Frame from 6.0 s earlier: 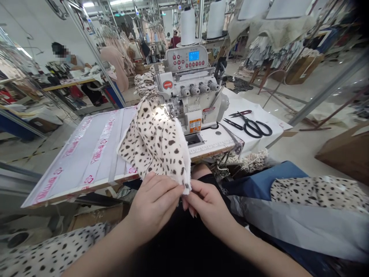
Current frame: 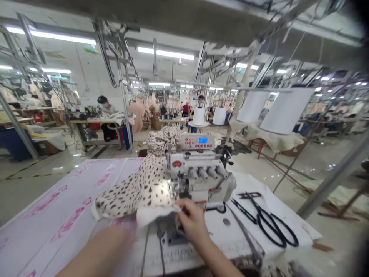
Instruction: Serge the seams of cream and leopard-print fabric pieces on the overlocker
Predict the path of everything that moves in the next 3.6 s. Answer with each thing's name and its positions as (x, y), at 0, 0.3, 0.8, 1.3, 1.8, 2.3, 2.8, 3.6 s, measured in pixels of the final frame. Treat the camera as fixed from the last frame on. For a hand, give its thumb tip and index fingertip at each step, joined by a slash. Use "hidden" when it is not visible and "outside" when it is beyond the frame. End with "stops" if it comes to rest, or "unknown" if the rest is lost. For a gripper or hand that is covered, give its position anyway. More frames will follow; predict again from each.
leopard-print fabric piece with cream band: (138, 191) (140, 189) (142, 187) (144, 186) (143, 183) (135, 181) (120, 198) outside
left hand: (142, 231)/(132, 243) (169, 219)/(177, 207) (167, 209)/(173, 210) (165, 213)/(175, 211) (168, 200)/(172, 202) (164, 175)/(167, 178) (105, 259)/(105, 266) (103, 232)/(107, 224)
right hand: (178, 211)/(174, 211) (176, 210)/(175, 209) (181, 215)/(179, 204) (182, 217)/(176, 219) (183, 207)/(177, 206) (199, 234)/(196, 228) (190, 249)/(188, 244) outside/(76, 262)

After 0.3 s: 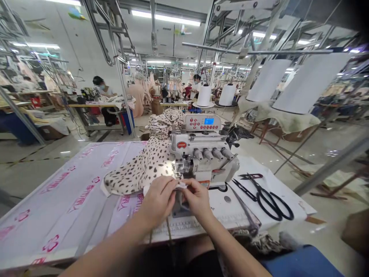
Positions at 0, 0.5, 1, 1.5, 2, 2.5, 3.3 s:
leopard-print fabric piece with cream band: (144, 168) (146, 166) (148, 165) (146, 162) (138, 161) (125, 175) (104, 245)
left hand: (174, 194)/(181, 184) (172, 186)/(178, 186) (170, 189)/(180, 187) (172, 178)/(176, 179) (167, 156)/(170, 158) (116, 226)/(117, 231) (112, 205)/(116, 198)
right hand: (180, 187)/(179, 185) (185, 191)/(183, 181) (186, 192)/(180, 194) (187, 184)/(181, 183) (201, 207)/(199, 202) (193, 219)/(190, 215) (87, 267)/(90, 228)

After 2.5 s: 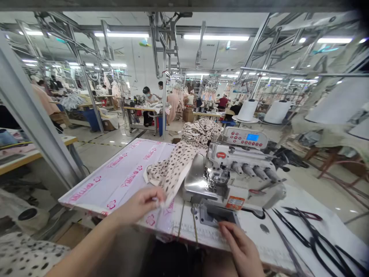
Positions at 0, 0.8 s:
leopard-print fabric piece with cream band: (172, 168) (148, 219)
left hand: (164, 205)/(162, 210) (156, 189)/(156, 186)
right hand: (224, 230)/(220, 225) (137, 229)/(141, 201)

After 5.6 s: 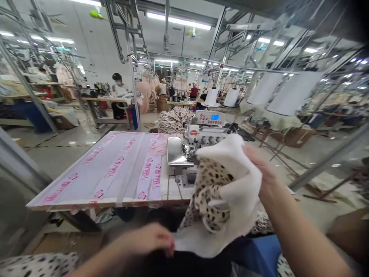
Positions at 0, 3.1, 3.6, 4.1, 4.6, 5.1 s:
leopard-print fabric piece with cream band: (219, 199) hidden (186, 176) stops
cream fleece fabric piece: hidden outside (261, 264) (206, 248) (150, 231) (160, 217)

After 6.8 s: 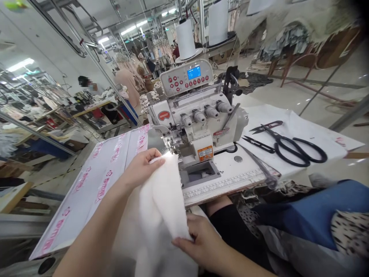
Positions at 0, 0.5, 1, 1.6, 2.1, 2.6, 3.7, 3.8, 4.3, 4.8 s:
leopard-print fabric piece with cream band: (206, 263) (204, 256) hidden hidden hidden hidden (200, 219) (200, 218) (194, 227) (83, 275)
cream fleece fabric piece: (159, 219) (165, 222) (163, 221) (167, 209) (157, 209) (164, 210) (156, 205) (156, 205) (156, 202) (127, 203)
left hand: (165, 160)/(160, 164) (165, 159)/(165, 160) (165, 158)/(166, 160) (165, 151)/(166, 153) (160, 155)/(154, 162) (159, 156)/(155, 161) (154, 137)/(154, 138) (153, 135)/(153, 136) (146, 159)/(143, 151) (104, 160)/(104, 145)
right hand: (175, 243)/(185, 250) (185, 190)/(185, 187) (178, 157)/(180, 158) (182, 151)/(182, 154) (182, 198)/(198, 206) (183, 211)/(200, 213) (181, 187)/(194, 193) (180, 184)/(192, 190) (183, 192)/(185, 183) outside

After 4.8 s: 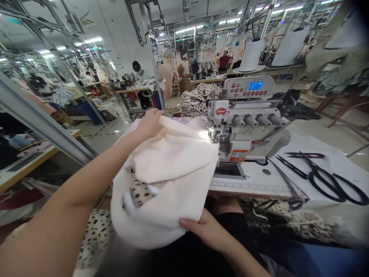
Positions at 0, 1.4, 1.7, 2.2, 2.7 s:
leopard-print fabric piece with cream band: (141, 192) (161, 205) (175, 272) (182, 269) (192, 267)
cream fleece fabric piece: (176, 162) (176, 159) (174, 182) (178, 185) (183, 183)
left hand: (163, 127)/(164, 117) (149, 169)/(141, 172) (182, 235)/(189, 224) (188, 237)/(195, 235) (193, 250)/(203, 245)
right hand: (182, 222)/(174, 210) (183, 258)/(182, 235) (185, 259)/(180, 252) (193, 247)/(187, 242) (199, 253)/(196, 263)

